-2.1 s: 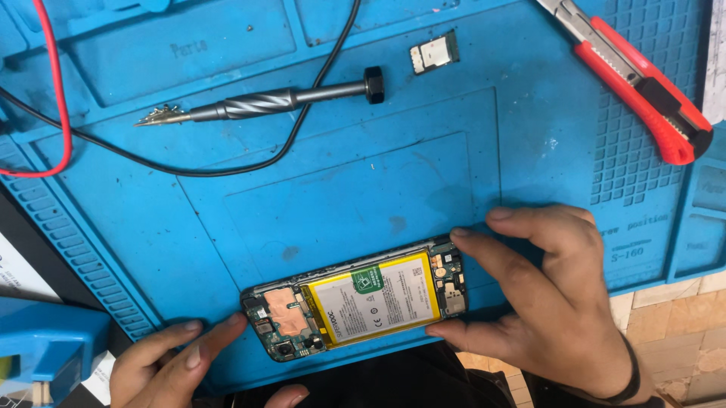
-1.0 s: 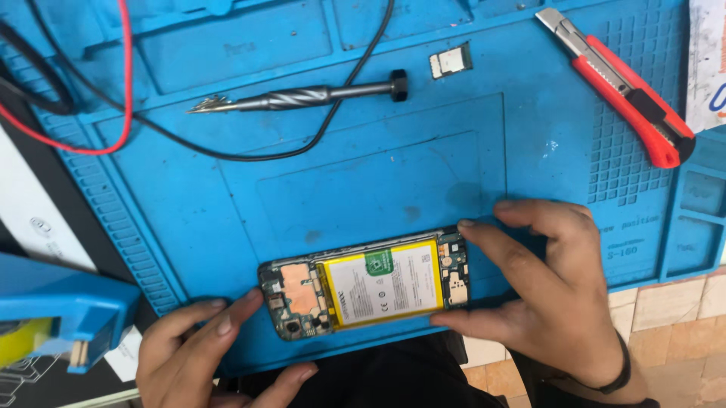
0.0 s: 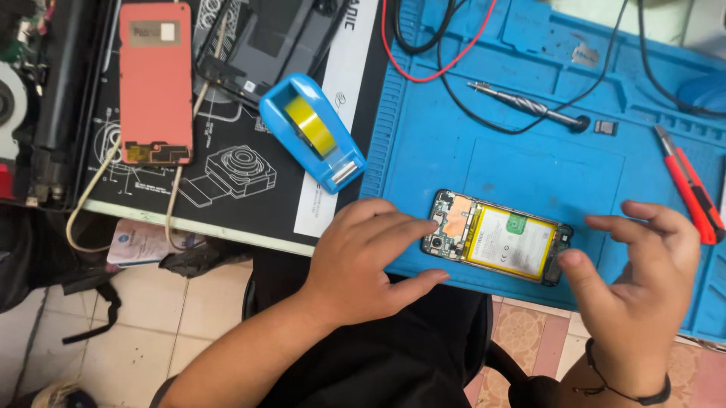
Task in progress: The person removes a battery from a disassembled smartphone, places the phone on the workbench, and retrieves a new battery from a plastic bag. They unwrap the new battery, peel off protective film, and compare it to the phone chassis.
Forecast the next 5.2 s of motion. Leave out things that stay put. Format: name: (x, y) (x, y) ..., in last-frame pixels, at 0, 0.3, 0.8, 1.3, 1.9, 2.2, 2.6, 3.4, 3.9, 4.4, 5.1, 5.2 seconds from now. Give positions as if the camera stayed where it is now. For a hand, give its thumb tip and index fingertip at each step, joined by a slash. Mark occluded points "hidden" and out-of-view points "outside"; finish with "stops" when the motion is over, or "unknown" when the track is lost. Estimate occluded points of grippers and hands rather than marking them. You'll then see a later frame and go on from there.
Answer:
black plastic bag: hidden hidden hidden outside outside outside outside (704, 47) (431, 205) (463, 351) (343, 341) (358, 353)
white paper slip: hidden hidden hidden hidden hidden hidden hidden hidden hidden (463, 393) (524, 391) outside
left hand: (440, 276)/(428, 224) (436, 274)/(427, 227) (425, 278)/(420, 229) (417, 274)/(410, 230) (417, 271)/(411, 228) (416, 272)/(410, 230) (418, 269)/(411, 226) (387, 251)/(417, 173) (383, 242)/(379, 210) (389, 338)/(383, 319) (324, 310)/(304, 284) (317, 316)/(306, 286)
right hand: (556, 255)/(594, 236) (500, 258)/(527, 220) (537, 259)/(563, 230) (668, 156)/(683, 149) outside outside outside (586, 239)/(651, 218) (512, 318)/(555, 243) outside/(582, 374) outside (710, 377)/outside

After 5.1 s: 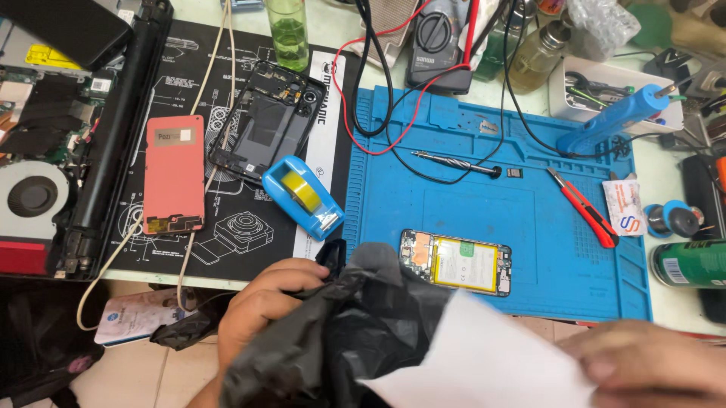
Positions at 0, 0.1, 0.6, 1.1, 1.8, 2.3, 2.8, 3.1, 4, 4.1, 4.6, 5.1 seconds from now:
black plastic bag: (346, 340) (359, 346) (378, 377) (395, 369) (355, 348) (361, 337) (159, 315) (151, 318) (121, 304) (132, 297) (177, 299) hidden
white paper slip: (488, 363) (559, 346) (513, 176) (605, 98) (548, 103) stops
flat white and blue printed package: (136, 317) (136, 317) (136, 317) (136, 317) (136, 317) (136, 317) (136, 317) (136, 317) (136, 317) (136, 317) (149, 308) (167, 296)
left hand: (325, 331)/(307, 310) (320, 334)/(309, 311) (320, 367)/(322, 359) (370, 392)/(378, 357) (324, 356)/(325, 329) (355, 377)/(348, 301) (157, 321)/(142, 317) (135, 337)/(127, 343) (99, 303)/(123, 302) (75, 319)/(88, 324) (92, 306)/(130, 300) (127, 286)/(137, 277)
right hand: (606, 399)/(587, 371) (614, 332)/(615, 302) (552, 188)/(559, 168) (607, 125)/(631, 97) (433, 346)/(421, 289) (383, 351)/(372, 322) (344, 360)/(332, 336) (337, 356)/(330, 337) (176, 364)/(113, 312) (187, 351)/(130, 304) (199, 305)/(205, 292) (203, 319)/(197, 315)

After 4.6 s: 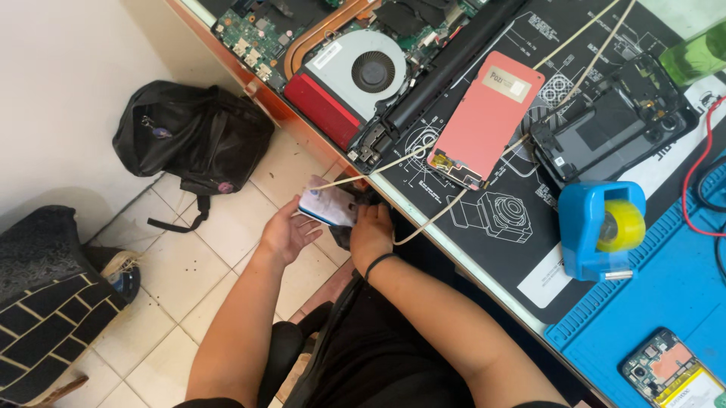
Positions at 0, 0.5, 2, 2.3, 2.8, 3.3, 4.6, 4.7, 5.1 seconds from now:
clear bubble wrap sleeve: hidden hidden hidden hidden outside hidden outside (721, 391) (652, 353)
black printed replacement part packet: hidden hidden hidden hidden hidden hidden outside (707, 383) (647, 353)
flat white and blue printed package: (327, 204) (347, 206) (352, 222) stops
left hand: (301, 180)/(320, 190) (337, 184)/(336, 176) (323, 203)/(300, 194) (399, 257)/(381, 224) (435, 323)/(425, 279) (465, 401)/(460, 363) outside outside (636, 401)/(669, 344)
right hand: (361, 228)/(367, 219) (361, 244)/(359, 237) (423, 325)/(426, 315) outside outside outside outside outside/(721, 402) (654, 400)/(676, 360)

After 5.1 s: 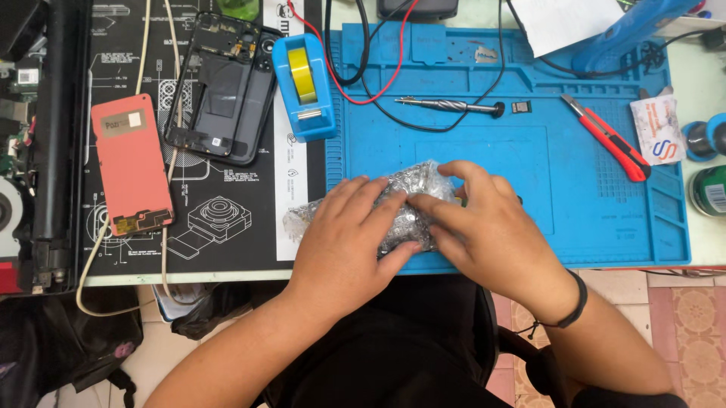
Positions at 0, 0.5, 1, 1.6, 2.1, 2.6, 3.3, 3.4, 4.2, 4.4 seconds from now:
clear bubble wrap sleeve: (397, 207) (403, 214) (393, 213) (392, 212) (386, 214) (390, 215) (380, 224) (383, 215) (365, 214) (372, 216)
black printed replacement part packet: (397, 210) (401, 216) (388, 214) (382, 216) (377, 218) (382, 218) (372, 226) (365, 223) (370, 232) (374, 234)
left hand: (415, 249)/(397, 192) (421, 259)/(405, 194) (340, 279)/(315, 205) (332, 277)/(319, 215) (324, 271)/(319, 217) (328, 272)/(318, 219) (320, 276)/(315, 245) (317, 276)/(312, 246) (368, 225)/(295, 147) (358, 247)/(281, 157)
right hand: (434, 234)/(413, 197) (435, 238)/(433, 199) (349, 261)/(327, 224) (336, 256)/(329, 250) (328, 288)/(316, 279) (302, 341)/(291, 333) (379, 258)/(393, 203) (386, 285)/(377, 223) (396, 250)/(410, 203) (394, 251)/(412, 212)

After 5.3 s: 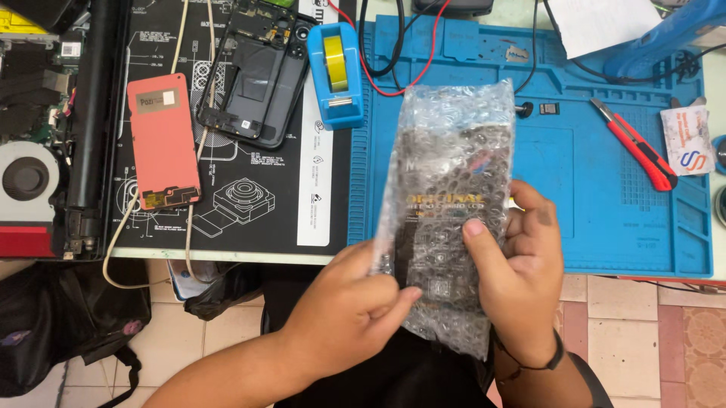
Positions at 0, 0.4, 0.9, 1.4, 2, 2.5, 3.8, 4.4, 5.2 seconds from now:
clear bubble wrap sleeve: (448, 215) (410, 225) (431, 285) (404, 304) (310, 300) (349, 307) (303, 258) (249, 286) (211, 263)
black printed replacement part packet: (445, 221) (395, 236) (448, 280) (493, 306) hidden hidden hidden hidden hidden
left hand: (413, 298)/(380, 306) (397, 288)/(393, 221) (386, 346)/(414, 283) (359, 387)/(384, 336) (283, 337)/(288, 312) (337, 295)/(359, 289) (284, 281)/(287, 264) (214, 301)/(196, 286) (204, 297)/(198, 290)
right hand: (472, 225)/(504, 186) (437, 239)/(452, 181) (465, 266)/(511, 200) (523, 276)/(510, 262) (384, 281)/(374, 261) (322, 288)/(306, 265) (279, 265)/(267, 249) (246, 301)/(233, 272) (211, 272)/(203, 256)

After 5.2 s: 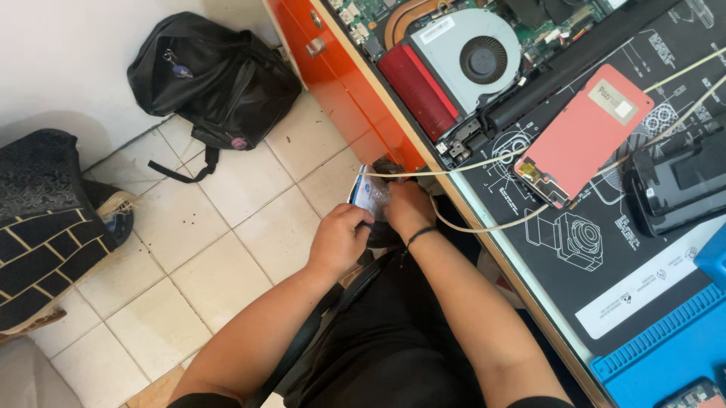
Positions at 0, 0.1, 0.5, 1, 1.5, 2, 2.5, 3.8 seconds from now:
black printed replacement part packet: hidden hidden hidden hidden hidden (723, 399) (723, 399) (695, 382)
left hand: (372, 224)/(375, 216) (367, 220)/(371, 211) (355, 200)/(350, 198) (364, 196)/(365, 189) (353, 193)/(352, 185) (375, 245)/(363, 231) (454, 317)/(435, 249) outside
right hand: (382, 204)/(386, 185) (374, 203)/(381, 180) (373, 203)/(375, 198) (364, 238)/(376, 212) (361, 231)/(375, 195) (404, 309)/(407, 264) (523, 392)/outside outside

